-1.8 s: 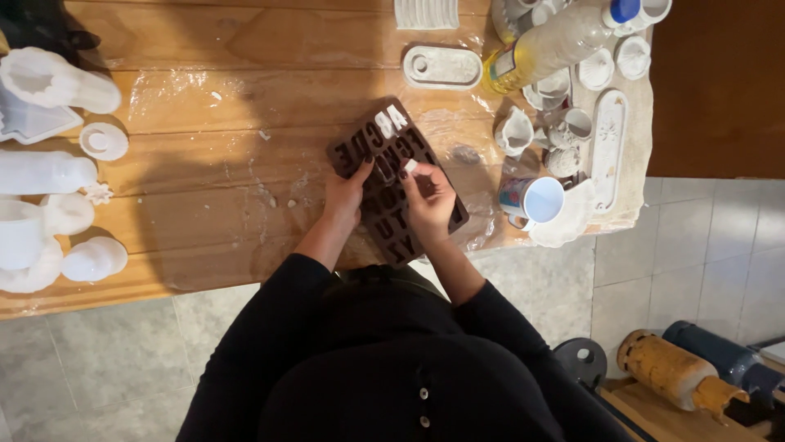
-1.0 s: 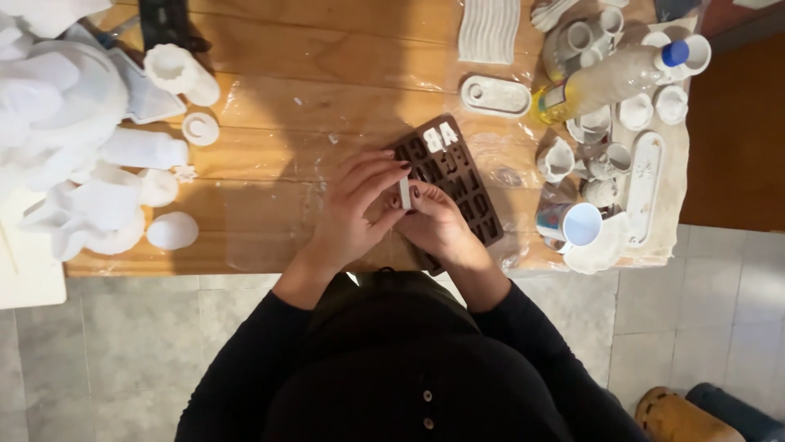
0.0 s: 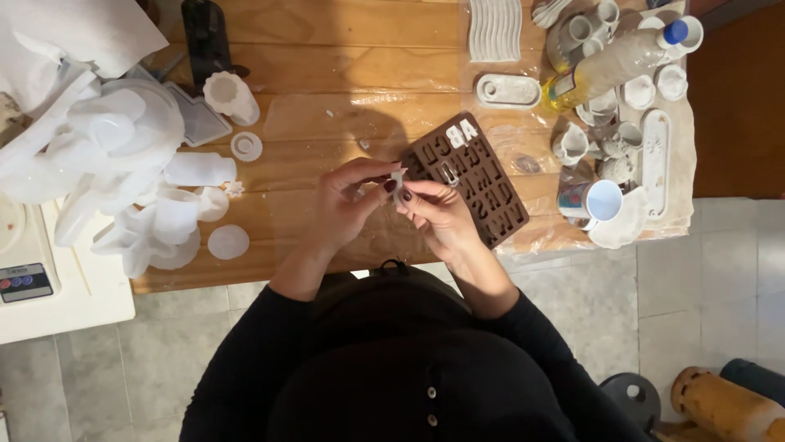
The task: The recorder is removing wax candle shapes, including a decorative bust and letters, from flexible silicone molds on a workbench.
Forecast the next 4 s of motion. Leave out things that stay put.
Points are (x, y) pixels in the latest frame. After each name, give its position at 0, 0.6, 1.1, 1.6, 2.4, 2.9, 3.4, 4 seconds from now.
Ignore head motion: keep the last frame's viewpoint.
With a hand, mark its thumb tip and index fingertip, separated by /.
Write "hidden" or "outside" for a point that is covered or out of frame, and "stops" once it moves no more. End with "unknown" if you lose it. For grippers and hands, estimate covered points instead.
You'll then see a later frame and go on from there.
brown silicone alphabet mold: (466, 183) (466, 183) (466, 183) (466, 183) (466, 183) (480, 190) (489, 195) (484, 200)
white cast letter I: (397, 182) (388, 181) (393, 186) (388, 164) (535, 165) (550, 168) stops
white cast letter A: (469, 130) (469, 130) (469, 130) (469, 130) (469, 130) (469, 130) (487, 145) (475, 146)
left hand: (390, 186)/(396, 166) (375, 167)/(385, 167) (384, 178)/(393, 165) (361, 165)/(389, 169) (317, 167)/(304, 158) (446, 149)/(443, 138) (457, 159)/(451, 155) (444, 159)/(444, 156)
right hand: (412, 198)/(406, 184) (395, 197)/(395, 183) (395, 192)/(400, 179) (397, 179)/(397, 169) (533, 173)/(536, 173) (516, 168)/(517, 161) (478, 171)/(500, 147) (469, 170)/(492, 148)

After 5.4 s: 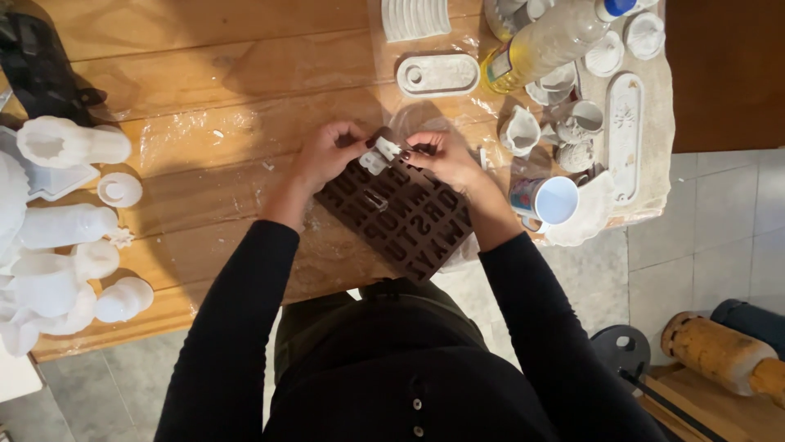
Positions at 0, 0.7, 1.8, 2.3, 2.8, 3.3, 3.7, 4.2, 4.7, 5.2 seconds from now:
brown silicone alphabet mold: (395, 206) (399, 207) (395, 208) (387, 208) (392, 209) (391, 209) (374, 206) (401, 229) stops
white cast letter A: (388, 149) (392, 149) (388, 161) (386, 157) (387, 156) (387, 159) (401, 163) (458, 184) (362, 244) (296, 293)
left hand: (369, 146)/(368, 144) (370, 146)/(372, 145) (372, 140)/(372, 138) (371, 135)/(372, 137) (372, 135)/(375, 139) (375, 135)/(377, 141) (349, 124)/(347, 126) (292, 127)/(296, 123) outside outside
right hand: (407, 160)/(404, 148) (412, 163)/(405, 155) (404, 165)/(397, 158) (417, 157)/(406, 132) (385, 163)/(388, 149) (386, 165)/(390, 152) (395, 166)/(405, 149) (487, 180)/(436, 192) (403, 298)/(319, 302) (349, 312)/(300, 297)

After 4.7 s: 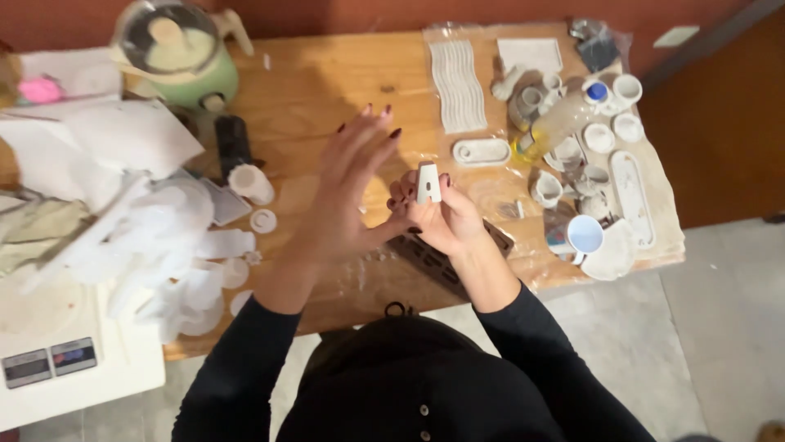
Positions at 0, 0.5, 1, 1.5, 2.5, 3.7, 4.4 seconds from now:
white cast letter A: (428, 184) (401, 201) (394, 189) (383, 171) (405, 161) (395, 176) (397, 180)
left hand: (415, 210)/(397, 134) (400, 209)/(401, 183) (383, 194)/(390, 171) (384, 188)/(374, 150) (394, 236)/(397, 177) (396, 194)/(397, 154) (385, 193)/(391, 155)
right hand: (453, 174)/(416, 186) (431, 181)/(409, 179) (411, 157)/(393, 160) (426, 172)/(421, 145) (416, 182)/(407, 169) (415, 192)/(394, 184) (420, 185)/(396, 183)

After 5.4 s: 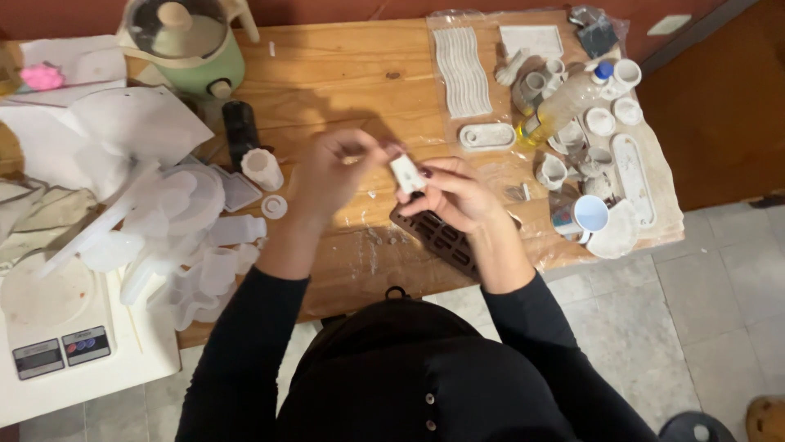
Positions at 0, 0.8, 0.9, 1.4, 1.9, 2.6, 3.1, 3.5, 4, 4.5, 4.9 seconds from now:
brown silicone alphabet mold: (451, 236) (451, 236) (452, 218) (449, 224) (452, 230) (457, 230) (457, 233) (457, 233) (459, 238) stops
white cast letter A: (407, 174) (503, 177) (499, 176) (505, 181) stops
white cast letter B: (430, 183) (430, 183) (430, 183) (430, 183) (439, 187) (444, 182) (441, 186) (439, 187) (446, 179) (446, 186) (444, 187)
left hand: (385, 153)/(387, 157) (370, 213)/(376, 213) (393, 207)/(393, 203) (408, 201)/(408, 197) (418, 208)/(413, 206) (418, 209)/(415, 208) (414, 211)/(412, 213) stops
right hand: (429, 171)/(404, 174) (496, 194)/(505, 187) (493, 197)/(501, 191) (451, 191)/(447, 182) (443, 194)/(438, 192) (437, 209)/(442, 190) (434, 212)/(442, 190) (434, 210)/(442, 190) (436, 213)/(440, 191) (436, 213)/(439, 200) (435, 213)/(437, 201)

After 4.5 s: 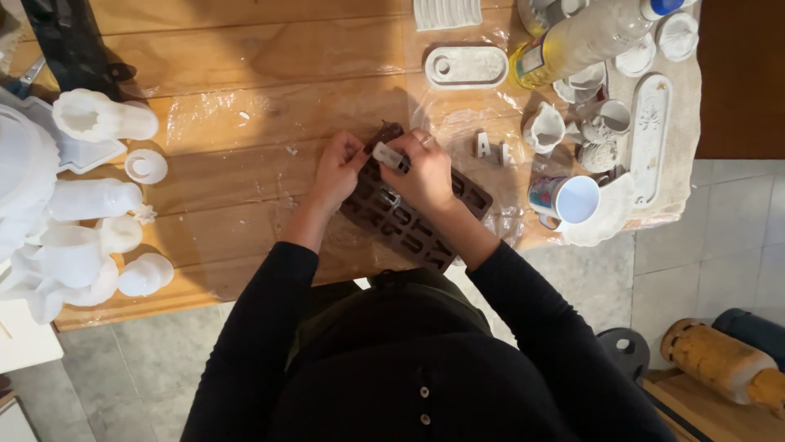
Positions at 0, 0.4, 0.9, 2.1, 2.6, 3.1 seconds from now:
brown silicone alphabet mold: (413, 204) (415, 203) (415, 202) (395, 288) stops
white cast letter B: (388, 156) (388, 154) (390, 155) (310, 395) outside outside
left hand: (368, 149)/(362, 151) (366, 146)/(363, 147) (371, 142)/(365, 145) (217, 325)/(119, 262) (264, 425)/outside (255, 385)/outside
right hand: (386, 163)/(393, 147) (386, 163)/(392, 147) (391, 164)/(398, 151) (443, 292)/(334, 201) (353, 334)/(303, 228) (301, 387)/(287, 271)

